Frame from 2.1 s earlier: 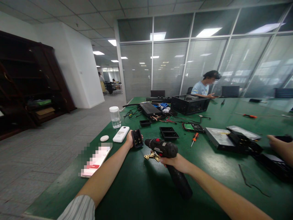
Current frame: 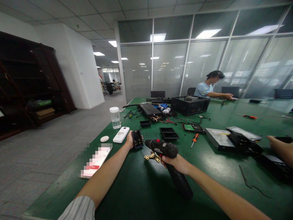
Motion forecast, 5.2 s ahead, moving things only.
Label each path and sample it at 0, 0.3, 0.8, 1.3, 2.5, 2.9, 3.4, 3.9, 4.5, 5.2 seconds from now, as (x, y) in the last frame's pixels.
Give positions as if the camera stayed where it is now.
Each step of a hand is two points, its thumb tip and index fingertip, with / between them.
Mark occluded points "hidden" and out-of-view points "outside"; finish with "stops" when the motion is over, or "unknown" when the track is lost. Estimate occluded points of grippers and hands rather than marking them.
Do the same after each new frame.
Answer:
right hand: (161, 158)/(162, 162) (159, 158)/(162, 162) (164, 163)/(163, 162) (160, 163)/(162, 163) stops

